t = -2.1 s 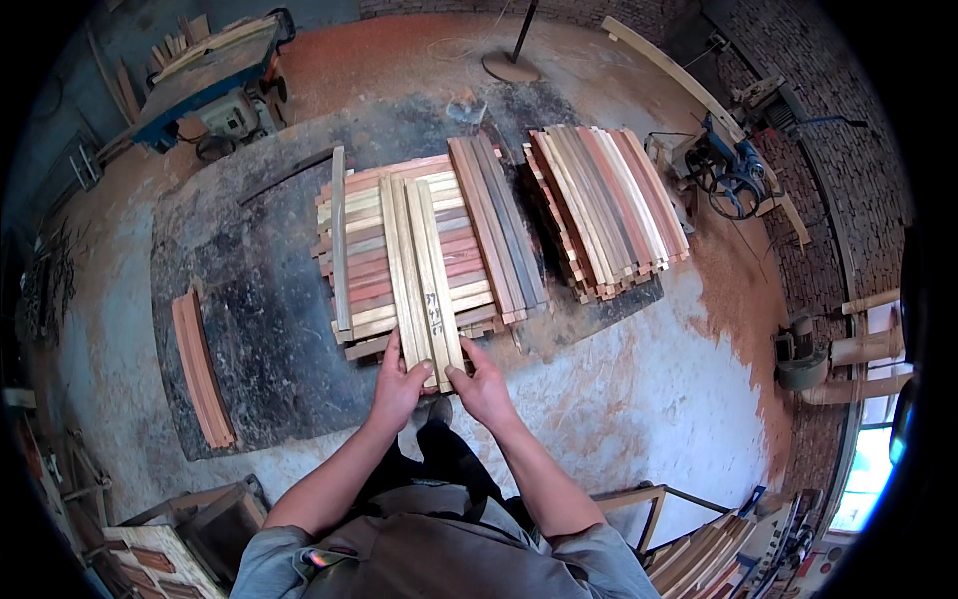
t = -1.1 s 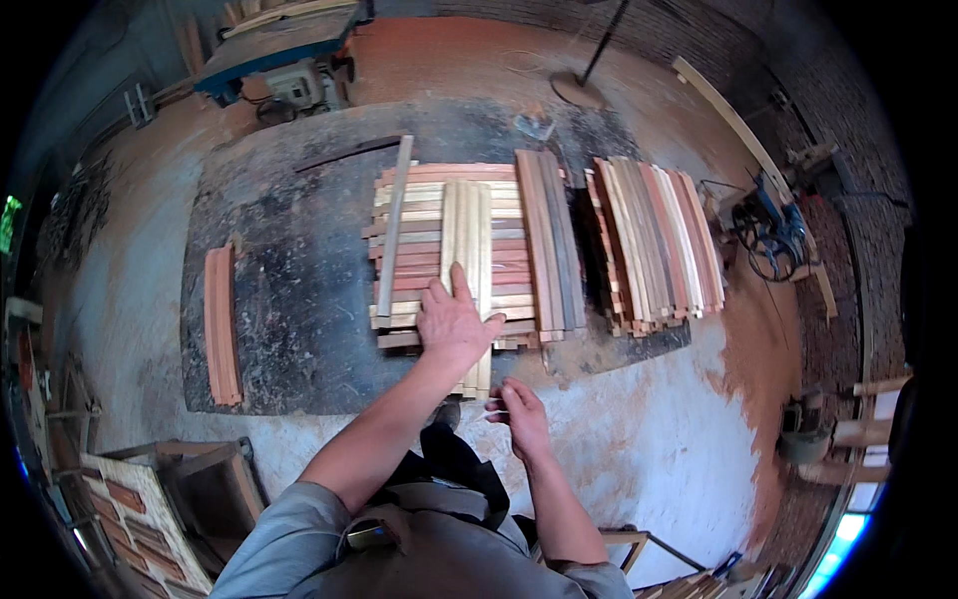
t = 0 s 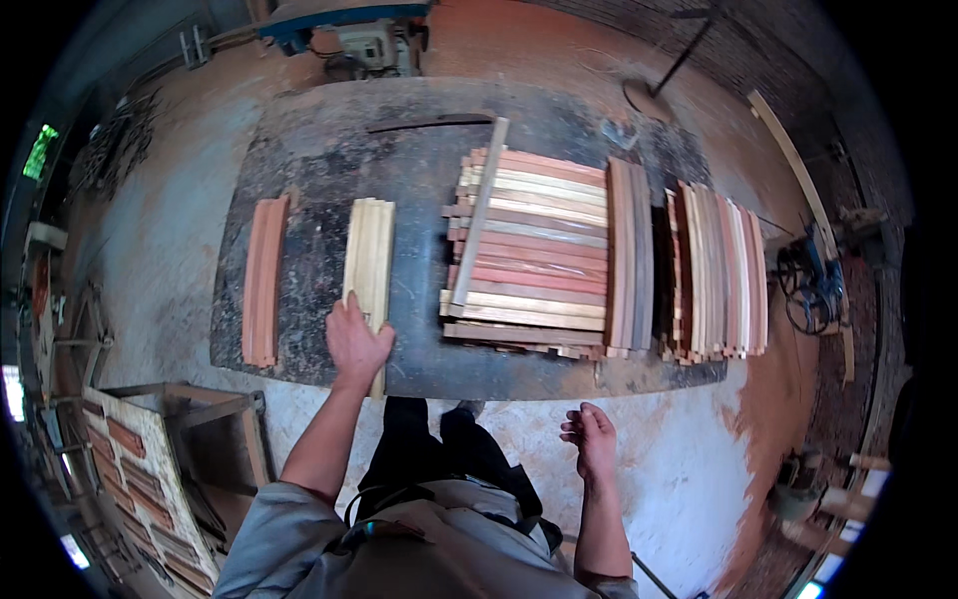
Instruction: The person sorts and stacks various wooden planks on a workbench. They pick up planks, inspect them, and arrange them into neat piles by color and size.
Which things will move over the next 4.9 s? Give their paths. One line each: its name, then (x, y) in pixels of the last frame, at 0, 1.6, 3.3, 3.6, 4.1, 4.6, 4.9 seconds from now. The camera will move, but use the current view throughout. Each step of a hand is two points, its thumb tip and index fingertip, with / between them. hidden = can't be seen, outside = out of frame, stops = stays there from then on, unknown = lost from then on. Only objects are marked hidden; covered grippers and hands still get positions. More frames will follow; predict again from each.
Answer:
light grey-brown planks: (479, 213) (518, 262) (571, 294) (565, 292) (566, 294) (509, 273) (509, 275)
dark brown plank bundle: (636, 255) (612, 260) (596, 300) (596, 299) (594, 304) (581, 293) (578, 293)
pinkish-brown plank: (618, 255) (595, 256) hidden hidden hidden (547, 278) (547, 278)
left hand: (381, 324)/(348, 294) (493, 357)/(488, 343) (540, 382)/(548, 375) (550, 378)/(546, 368) (542, 374)/(550, 364) (496, 362)/(497, 347) (498, 357)/(497, 350)
right hand: (585, 410)/(579, 404) (577, 341)/(624, 313) (589, 388)/(572, 370) (560, 388)/(567, 363) (582, 390)/(572, 370) (546, 387)/(571, 362) (547, 387)/(570, 362)

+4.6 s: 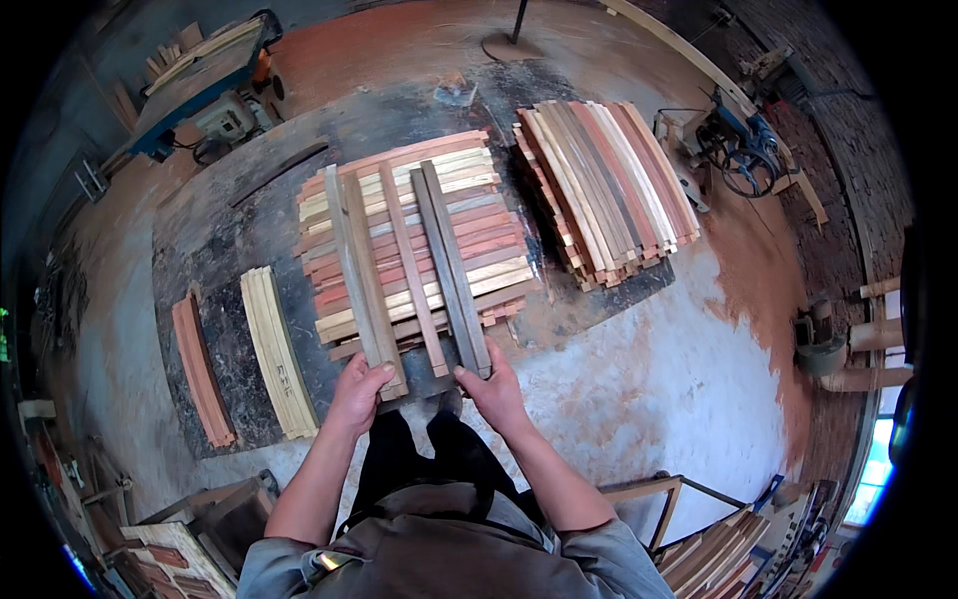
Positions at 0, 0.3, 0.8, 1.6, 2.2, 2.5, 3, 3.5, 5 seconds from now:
light grey-brown planks: (362, 282) (371, 283) (373, 283) (408, 273) (401, 278) (402, 279) (392, 279) (386, 276) (318, 295)
dark brown plank bundle: (452, 267) (449, 268) (451, 267) (445, 271) (449, 271) (444, 267) (446, 264) (449, 264) (423, 283)
pinkish-brown plank: (413, 268) (413, 268) (413, 268) (419, 268) (413, 274) (414, 274) (406, 275) (402, 274) (331, 285)
left hand: (392, 366)/(392, 351) (397, 360)/(398, 354) (400, 362)/(404, 360) (421, 353)/(430, 346) (422, 357)/(427, 352) (411, 351)/(429, 348) (374, 340)/(421, 337) (373, 340)/(408, 335) (329, 421)/(279, 374)
right hand: (458, 370)/(479, 336) (458, 370)/(479, 336) (466, 362)/(478, 330) (458, 359)/(468, 325) (458, 359)/(484, 314) (448, 356)/(481, 310) (452, 355)/(476, 313) (447, 358)/(480, 320) (297, 343)/(303, 331)

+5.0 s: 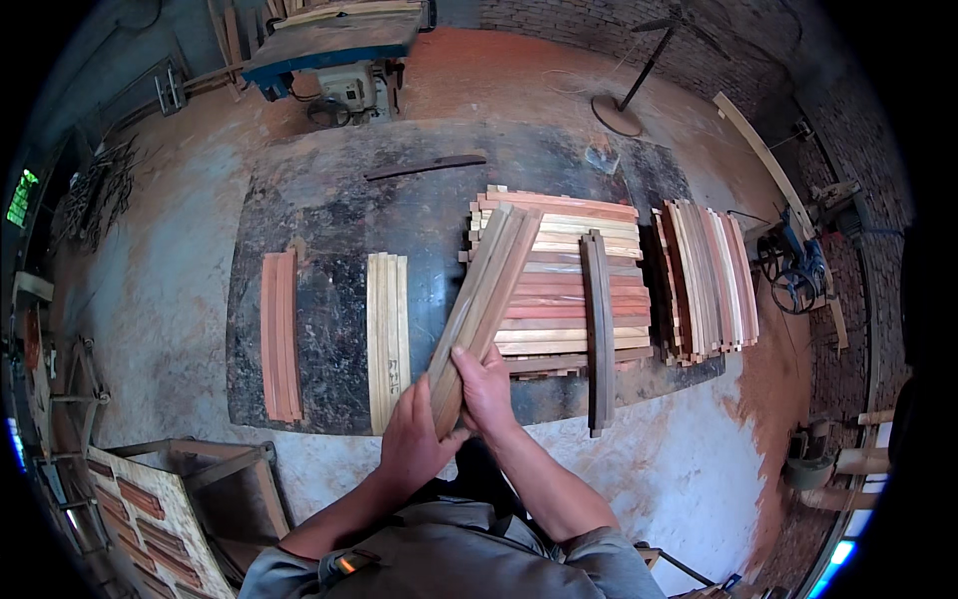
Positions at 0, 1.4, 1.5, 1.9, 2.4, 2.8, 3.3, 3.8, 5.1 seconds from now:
light grey-brown planks: (479, 307) (404, 190) (397, 195) stops
dark brown plank bundle: (599, 329) (595, 309) (598, 307) (597, 311) (637, 342) (635, 355) (635, 358) (638, 369) (638, 385)
pinkish-brown plank: (497, 302) (413, 198) (401, 203) stops
red plank bundle: (554, 301) (554, 301) (554, 301) (554, 301) (554, 301) (554, 301) (552, 304) (553, 304) (530, 298)
left hand: (457, 430)/(420, 373) (359, 226)/(357, 196) (387, 241)/(382, 217) (475, 293)/(476, 300) (473, 284)/(467, 291) (475, 286)/(468, 286) (468, 279)/(462, 286) (465, 281)/(455, 287) (449, 322)/(465, 264)
right hand: (455, 348)/(456, 337) (595, 403)/(619, 388) (594, 392)/(625, 375) (582, 379)/(611, 367) (617, 406)/(636, 391) (606, 415)/(625, 406) (599, 415)/(617, 408) (599, 425)/(617, 416) (594, 440)/(615, 432)

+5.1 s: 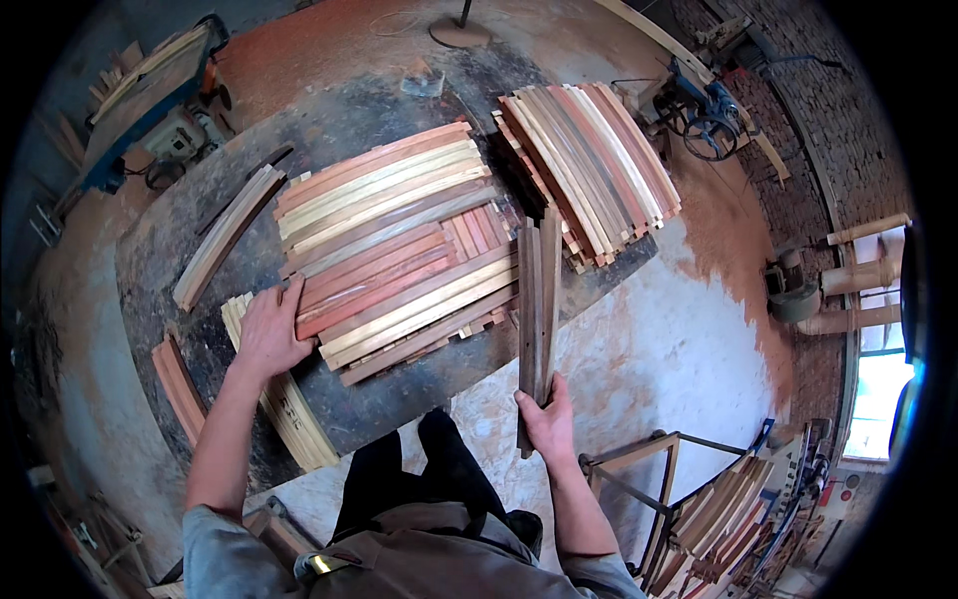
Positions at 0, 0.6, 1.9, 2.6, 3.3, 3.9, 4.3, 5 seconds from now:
dark brown plank bundle: (537, 323) (530, 295) (511, 300) (563, 349) (519, 344) (501, 347) stops
red plank bundle: (371, 280) (213, 340) (179, 420) (169, 422) stops
pair of pale yellow planks: (422, 308) (422, 308) (422, 308) (431, 310) (410, 319) (282, 332) (230, 391) (249, 398)
left hand: (308, 341)/(293, 277) (205, 423)/(166, 381) (197, 451)/(177, 451) (345, 347)/(345, 349) (316, 354)/(315, 356) (243, 432)/(252, 421) (256, 467)/(262, 462) (263, 422)/(255, 416)
right hand: (519, 395)/(545, 373) (512, 375)/(536, 353) (495, 381)/(512, 361) (527, 415)/(540, 401) (485, 375)/(503, 379) (472, 366)/(502, 357) (478, 363)/(501, 353) (469, 370)/(497, 359)

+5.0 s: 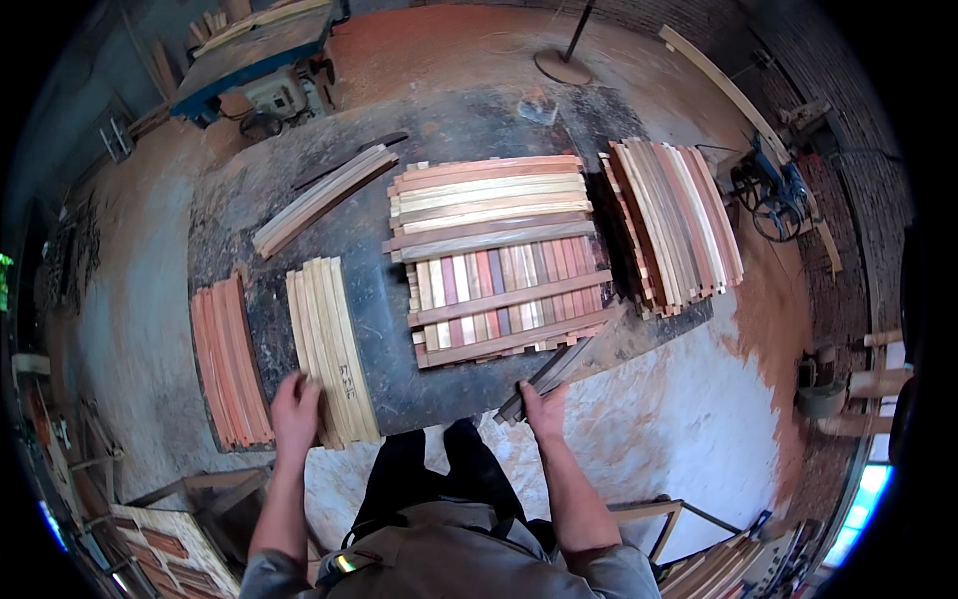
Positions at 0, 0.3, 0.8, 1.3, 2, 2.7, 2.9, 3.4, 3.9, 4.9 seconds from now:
single pale tan plank: (494, 216) (489, 215) (460, 231) (278, 319) (299, 362) stops
pair of cream planks: (489, 190) (489, 190) (489, 190) (489, 190) (489, 190) (488, 195) (489, 195) (432, 204) (426, 200) (282, 359)
left hand: (315, 383)/(306, 376) (390, 227)/(378, 225) (357, 254)/(357, 248) (252, 411)/(258, 405) (314, 440)/(312, 434) (395, 204)/(394, 212) (394, 205)/(393, 212) (336, 226)/(331, 221) (360, 239)/(356, 219) (309, 415)/(290, 417)

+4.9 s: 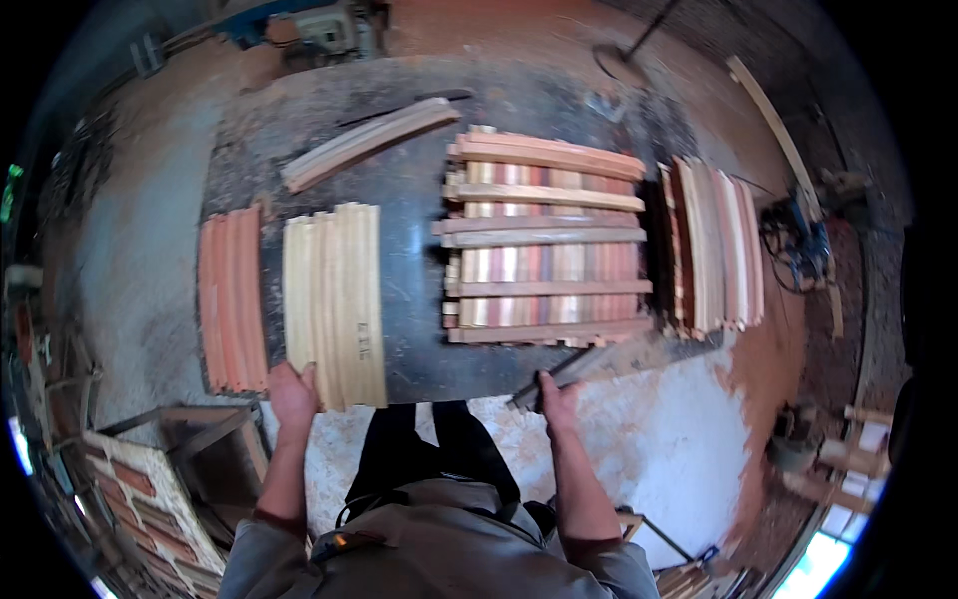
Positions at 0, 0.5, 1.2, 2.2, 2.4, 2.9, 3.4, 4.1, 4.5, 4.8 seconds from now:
dark brown plank bundle: (569, 370) (594, 373) (614, 369) (563, 402) stops
single brown plank: (548, 331) (548, 331) (577, 284) (555, 280) (555, 280) (569, 304) (562, 288) (549, 293) stops
grey and brown plank group: (540, 231) (540, 231) (540, 231) (540, 231) (540, 231) (538, 263) (543, 265) (539, 237) stops
pair of pale yellow planks: (474, 267) (474, 267) (474, 267) (474, 267) (474, 267) (474, 307) (463, 339) (435, 382) (412, 391) (415, 362)
left hand: (313, 366)/(291, 364) (417, 312)/(410, 275) (514, 298)/(518, 265) (465, 323)/(467, 329) (465, 335)/(466, 340) (463, 379)/(465, 385) (453, 405)/(457, 409) (409, 483)/(412, 482) (391, 493)/(387, 490) (412, 466)/(398, 471)
right hand: (545, 375)/(568, 371) (539, 372)/(565, 372) (536, 378)/(555, 378) (518, 385)/(514, 387) (513, 389)/(509, 392) (516, 320)/(512, 283) (506, 304)/(485, 261) (452, 376)/(467, 348) (396, 418)/(393, 405) (395, 380)/(403, 365)

